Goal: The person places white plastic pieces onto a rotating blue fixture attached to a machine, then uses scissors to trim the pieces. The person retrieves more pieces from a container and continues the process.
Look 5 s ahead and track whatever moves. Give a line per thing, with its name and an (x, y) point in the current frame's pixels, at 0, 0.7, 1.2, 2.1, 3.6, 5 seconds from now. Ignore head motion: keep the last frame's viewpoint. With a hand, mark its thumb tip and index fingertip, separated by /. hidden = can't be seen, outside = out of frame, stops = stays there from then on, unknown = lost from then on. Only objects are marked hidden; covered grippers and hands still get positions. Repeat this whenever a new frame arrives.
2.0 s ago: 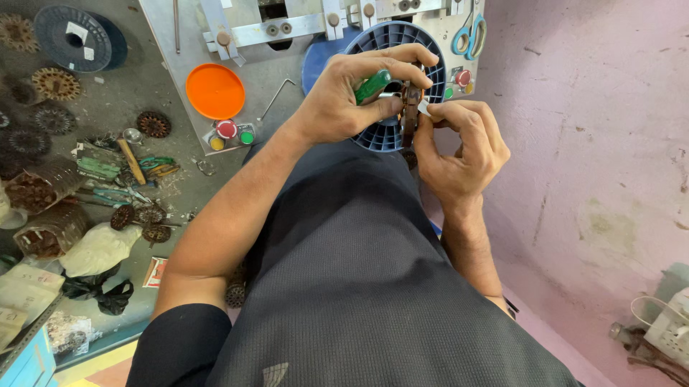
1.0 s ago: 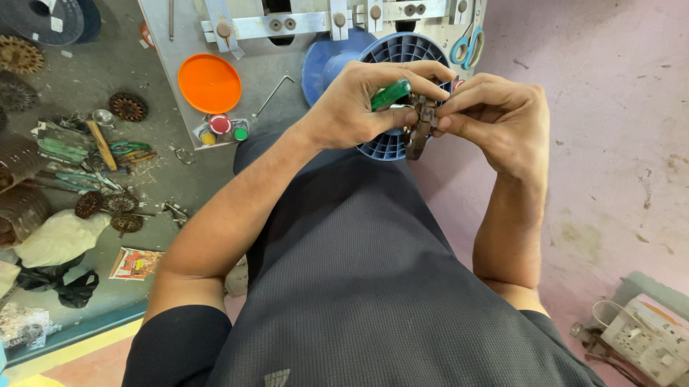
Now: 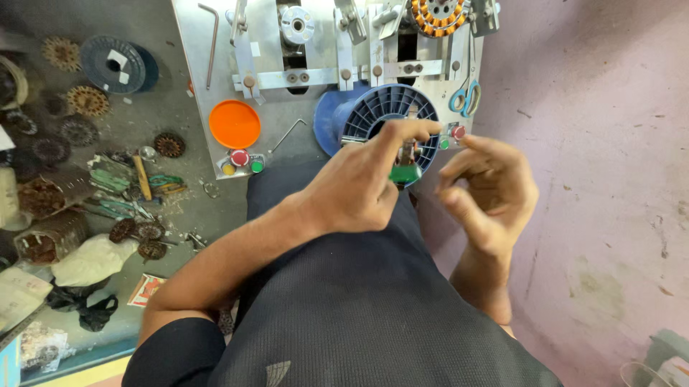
copper-wound stator with shaft: (410, 138) (412, 166) (401, 162) (388, 150) (393, 151) (432, 162)
green-handled screwdriver: (405, 173) (513, 169) (477, 152) (414, 184) (399, 166) (463, 70)
left hand: (390, 176)/(428, 125) (405, 176)/(399, 153) (368, 186)/(368, 180) (246, 145)/(206, 106) outside (460, 164)/(428, 126)
right hand: (451, 190)/(471, 149) (505, 148)/(504, 140) (453, 151)/(449, 131) (393, 170)/(403, 144) (400, 176)/(407, 150) (422, 54)/(479, 35)

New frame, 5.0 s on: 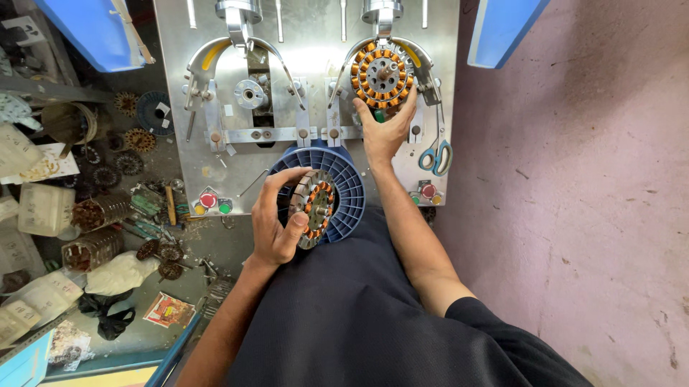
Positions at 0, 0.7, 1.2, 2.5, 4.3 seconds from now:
copper-wound stator with shaft: (313, 210) (304, 210) (295, 205) (192, 132) (192, 132)
green-handled screwdriver: (380, 116) (342, 182) (300, 203) outside outside
left hand: (303, 215)/(299, 171) (271, 203)/(284, 187) (251, 210)/(244, 194) (117, 309)/(116, 314) outside/(12, 252)
right hand: (355, 99)/(416, 81) (386, 159)/(381, 144) (380, 171)/(383, 155) (196, 165)/(206, 160) unknown

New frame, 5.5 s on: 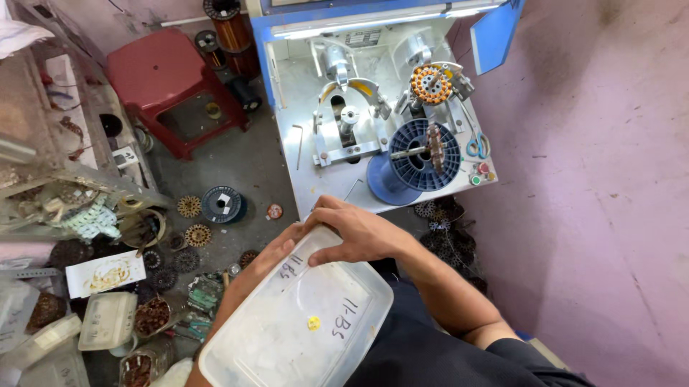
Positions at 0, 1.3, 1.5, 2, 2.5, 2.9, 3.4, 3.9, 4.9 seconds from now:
clear tub of white plastic pieces: (298, 317) (189, 286) (235, 264) (259, 237) (283, 213) (299, 233) (277, 160) (220, 99) (210, 95)
clear rectangular tub lid: (296, 314) (309, 269) (331, 270) hidden hidden hidden hidden hidden hidden
red plastic stool: (172, 86) (172, 86) (172, 86) (172, 86) (172, 86) (172, 86) (189, 86) (200, 115) (210, 115)
left hand: (266, 228)/(254, 200) (174, 221)/(199, 173) (181, 215)/(208, 170) (198, 211)/(204, 183) (156, 108)/(179, 117) (163, 45)/(175, 61) (167, 98)/(172, 110) (177, 127)/(183, 135) (180, 192)/(188, 196)
right hand: (311, 266)/(304, 227) (324, 228)/(344, 221) (324, 220)/(338, 203) (332, 211)/(319, 195) (302, 195)/(296, 175) (303, 229)/(304, 227) (278, 154)/(290, 142) (220, 85)/(225, 57) (198, 85)/(198, 84)

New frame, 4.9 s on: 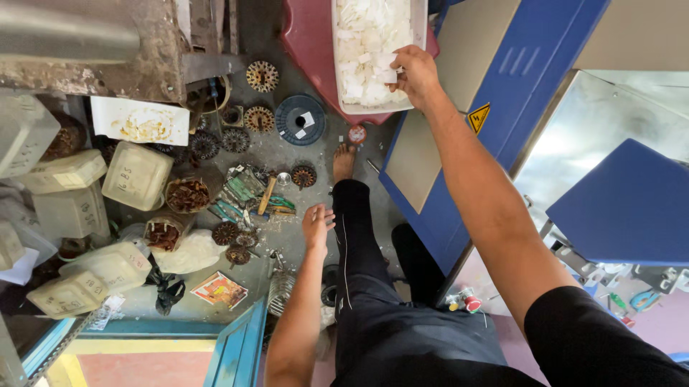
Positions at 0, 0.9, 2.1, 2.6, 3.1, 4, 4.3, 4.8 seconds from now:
small white plastic piece: hidden (392, 193) outside outside outside outside outside outside
bunch of white plastic pieces: hidden (409, 193) hidden outside outside outside outside outside
left hand: (322, 196)/(325, 195) (387, 212)/(378, 194) outside outside outside outside outside outside
right hand: (391, 60)/(389, 51) (399, 198)/(392, 188) outside outside outside outside outside outside

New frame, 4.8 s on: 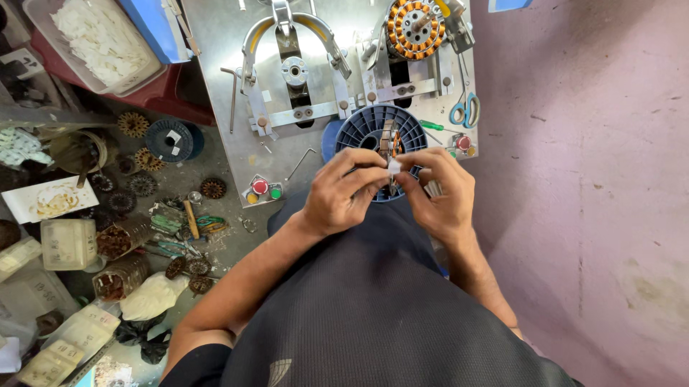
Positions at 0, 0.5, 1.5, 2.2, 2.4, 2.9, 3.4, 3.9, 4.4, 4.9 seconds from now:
copper-wound stator with shaft: (390, 146) (387, 160) stops
small white plastic piece: (394, 166) (386, 157) (387, 154) (391, 152) (390, 153) (387, 157) (389, 159) (392, 153) hidden hidden
bunch of white plastic pieces: (434, 188) (420, 171) (419, 166) (429, 164) (434, 165) (430, 164) (428, 162) hidden hidden hidden
left hand: (386, 178)/(381, 169) (378, 162)/(378, 148) (378, 159)/(377, 150) (377, 158)/(378, 151) (374, 156)/(379, 152) (371, 154)/(373, 154) (375, 158)/(375, 156) (380, 155)/(378, 152) (400, 170)/(385, 153) (398, 165)/(382, 146)
right hand: (399, 169)/(403, 155) (394, 154)/(393, 145) (393, 153)/(392, 145) (394, 159)/(401, 145) (395, 155)/(400, 146) (393, 156)/(394, 149) (396, 156)/(397, 155) (414, 145)/(412, 144) (457, 118)/(449, 120) (422, 169)/(420, 152)

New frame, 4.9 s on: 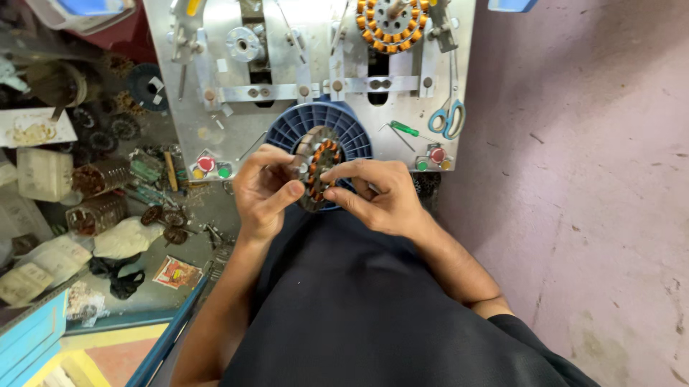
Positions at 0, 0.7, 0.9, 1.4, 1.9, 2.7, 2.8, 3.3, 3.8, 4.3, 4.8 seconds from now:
copper-wound stator with shaft: (320, 169) (309, 171) (310, 169) (310, 165) (315, 147) (302, 157) (288, 147) stops
clear tub of white plastic pieces: (91, 15) (91, 15) (91, 15) (91, 15) (91, 15) (91, 15) (91, 15) (91, 15) (91, 15) outside (56, 23)
small white plastic piece: hidden hidden hidden hidden hidden (312, 172) (282, 182) (180, 190) (157, 172) (134, 164) (148, 164)
left hand: (300, 184)/(289, 158) (284, 198)/(279, 176) (283, 194)/(280, 174) (279, 163)/(280, 159) (281, 156)/(284, 155) (263, 177)/(273, 160) (257, 185)/(272, 174) (143, 154)/(166, 145) outside/(78, 6) outside (52, 52)/(77, 52)
right hand: (331, 194)/(330, 174) (292, 182)/(295, 173) (294, 178)/(293, 173) (294, 173)/(293, 162) (300, 155)/(302, 152) (326, 167)/(326, 163) (299, 181)/(301, 177) (187, 182)/(190, 175) (160, 165)/(168, 165) (136, 159)/(147, 165) (150, 160)/(160, 162)

